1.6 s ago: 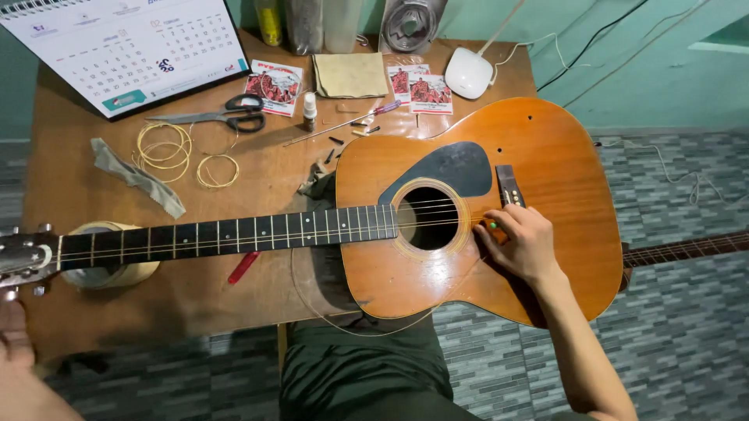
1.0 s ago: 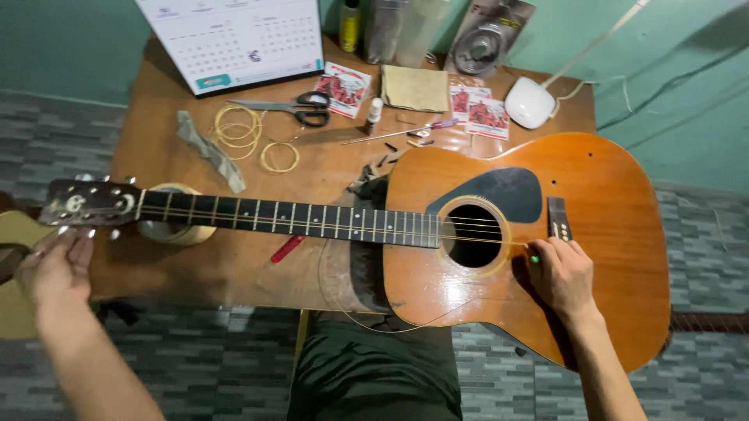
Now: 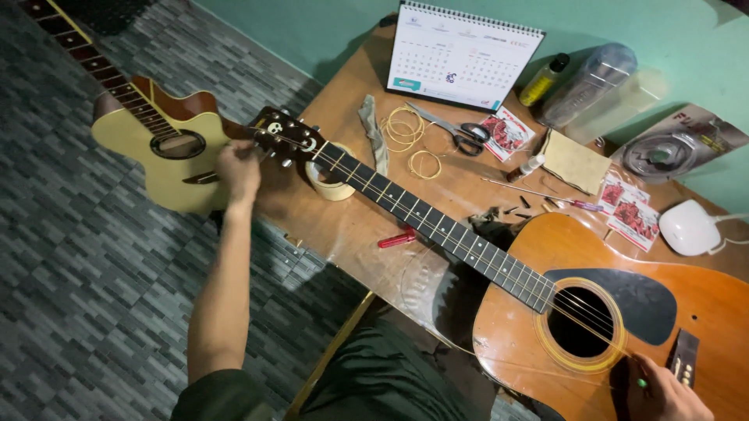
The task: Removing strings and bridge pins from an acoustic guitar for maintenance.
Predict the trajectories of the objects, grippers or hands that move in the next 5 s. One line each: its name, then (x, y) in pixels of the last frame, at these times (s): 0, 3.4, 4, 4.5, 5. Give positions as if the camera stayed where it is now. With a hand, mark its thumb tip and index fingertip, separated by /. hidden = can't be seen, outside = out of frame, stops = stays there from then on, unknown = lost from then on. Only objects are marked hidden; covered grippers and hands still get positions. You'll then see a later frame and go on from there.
small green-handled tool: (641, 382) (632, 380) (640, 390) (637, 389) (641, 399)
left hand: (258, 149)/(255, 145) (299, 127)/(292, 120) (286, 123)/(268, 148) (293, 116)/(275, 115) (296, 114)/(269, 106)
right hand: (623, 359)/(626, 359) (620, 352)/(624, 339) (623, 363)/(639, 356) (619, 355)/(634, 348) (624, 372)/(640, 363)

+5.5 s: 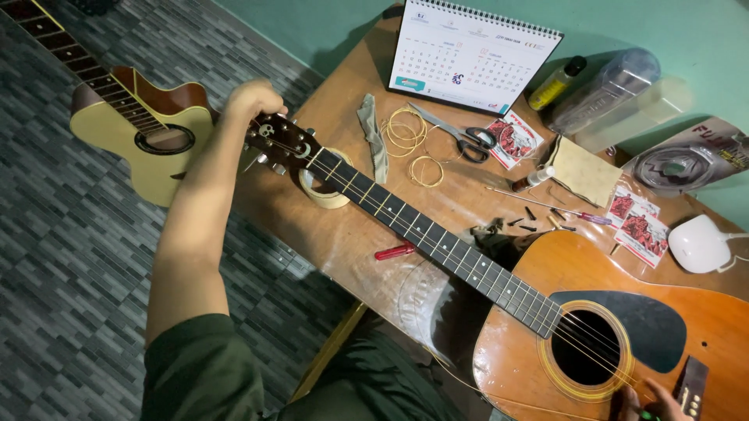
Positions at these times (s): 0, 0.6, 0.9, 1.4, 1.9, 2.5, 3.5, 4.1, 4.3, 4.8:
small green-handled tool: (645, 412) (644, 409) (645, 409) (646, 413) (639, 400) (641, 402) (639, 402) (644, 406) (644, 408) (640, 397)
left hand: (287, 110)/(272, 108) (282, 97)/(284, 105) (302, 118)/(291, 123) (305, 127)/(291, 124) (291, 119)/(280, 117) (305, 128)/(279, 111) (311, 128)/(285, 110) (302, 123)/(273, 106) (304, 124)/(281, 130) (310, 122)/(289, 124)

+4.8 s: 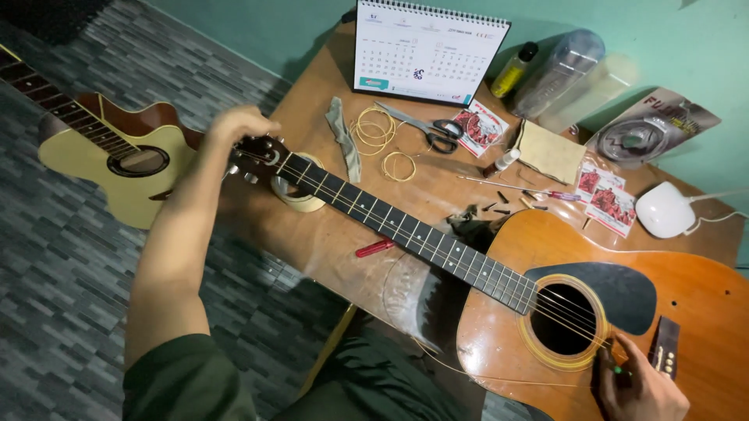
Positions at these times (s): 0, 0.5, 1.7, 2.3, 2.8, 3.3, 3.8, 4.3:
left hand: (281, 134)/(261, 138) (287, 133)/(273, 140) (290, 143)/(256, 131) (277, 134)/(264, 129) (290, 143)/(269, 125) (299, 145)/(274, 131) (294, 140)/(273, 127) (285, 141)/(270, 133)

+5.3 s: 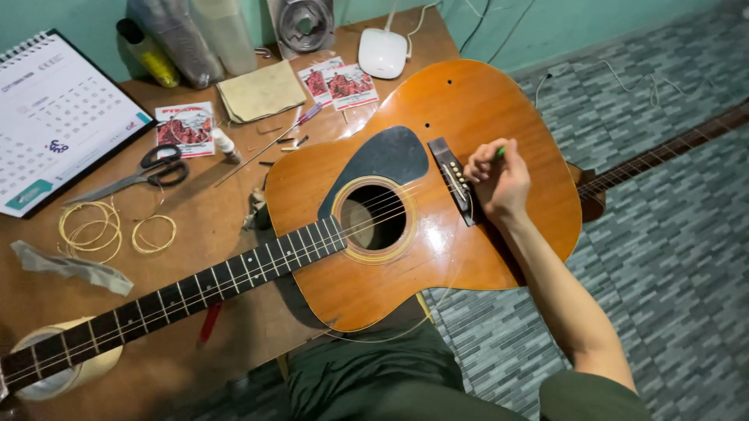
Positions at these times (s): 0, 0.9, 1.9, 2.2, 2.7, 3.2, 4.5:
small green-handled tool: (499, 154) hidden (498, 134) (492, 141) (470, 146) (469, 128) (444, 132)
cream bridge pin: (453, 164) hidden hidden (471, 157) hidden hidden hidden
left hand: (39, 283)/(37, 287) (493, 245)/(472, 199) (460, 185)/(465, 181) (460, 171)/(469, 173) (445, 190)/(441, 191) (466, 191)/(465, 178) (446, 171)/(448, 187)
right hand: (519, 139)/(493, 158) (454, 133)/(452, 150) (490, 130)/(489, 119) (483, 139)/(485, 124) (458, 149)/(460, 131) (465, 121)/(459, 116) (441, 134)/(436, 129)

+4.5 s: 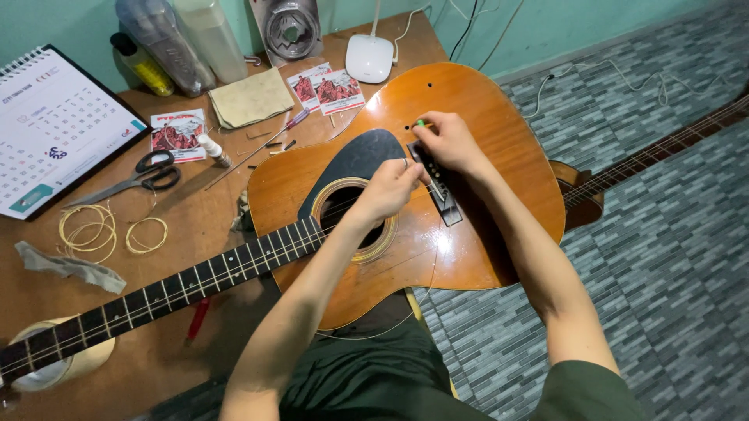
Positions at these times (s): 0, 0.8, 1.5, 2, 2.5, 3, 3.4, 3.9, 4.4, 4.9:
small green-handled tool: (420, 126) (478, 120) (485, 119) (442, 131) (428, 117) (435, 124) (426, 114) (451, 117) stops
cream bridge pin: hidden hidden (456, 155) (350, 167) hidden hidden hidden hidden hidden hidden
left hand: (418, 164)/(421, 180) (432, 167)/(435, 172) (447, 157)/(438, 163) (370, 149)/(352, 158) (412, 167)/(409, 167) (417, 175)/(407, 173) (425, 174)/(423, 171) (433, 163)/(432, 169) stops
right hand: (417, 128)/(413, 124) (476, 114)/(472, 106) (487, 111)/(481, 103) (437, 133)/(433, 118) (419, 120)/(415, 112) (427, 127)/(424, 113) (420, 113)/(416, 110) (447, 110)/(442, 106) stops

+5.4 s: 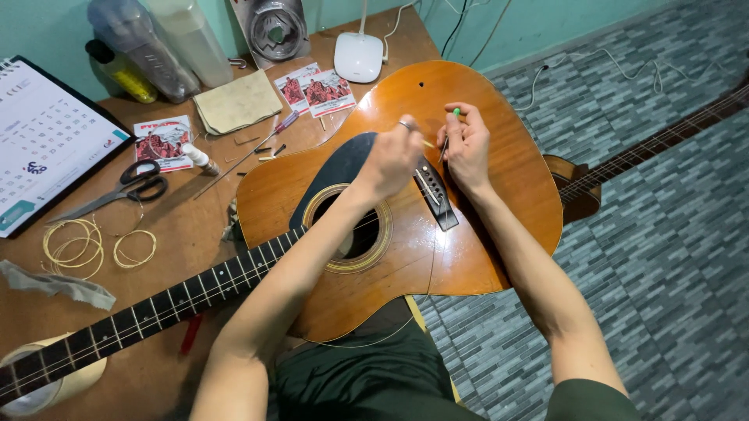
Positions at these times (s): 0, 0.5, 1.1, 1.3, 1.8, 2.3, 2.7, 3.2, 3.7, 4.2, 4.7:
small green-handled tool: (454, 119) (436, 125) (399, 127) (411, 122) (413, 134) (416, 146) (418, 157) (413, 160) (398, 172) (397, 174) hidden
cream bridge pin: (428, 144) (389, 153) (363, 170) hidden hidden hidden hidden hidden hidden hidden hidden
left hand: (424, 140)/(419, 147) (390, 144)/(393, 158) (379, 139)/(371, 163) (387, 134)/(371, 166) (414, 188)/(403, 206) (408, 176)/(400, 181) (277, 110)/(272, 115) (265, 116)/(259, 115) (382, 183)/(387, 162) (388, 173)/(381, 180) (399, 179)/(395, 179)
right hand: (451, 113)/(447, 106) (427, 126)/(424, 114) (395, 132)/(390, 119) (401, 129)/(402, 120) (405, 209)/(404, 206) (434, 173)/(430, 160) (436, 173)/(429, 166) (428, 172)/(423, 168) (412, 170)/(404, 168) (435, 174)/(431, 162) (432, 173)/(427, 166)

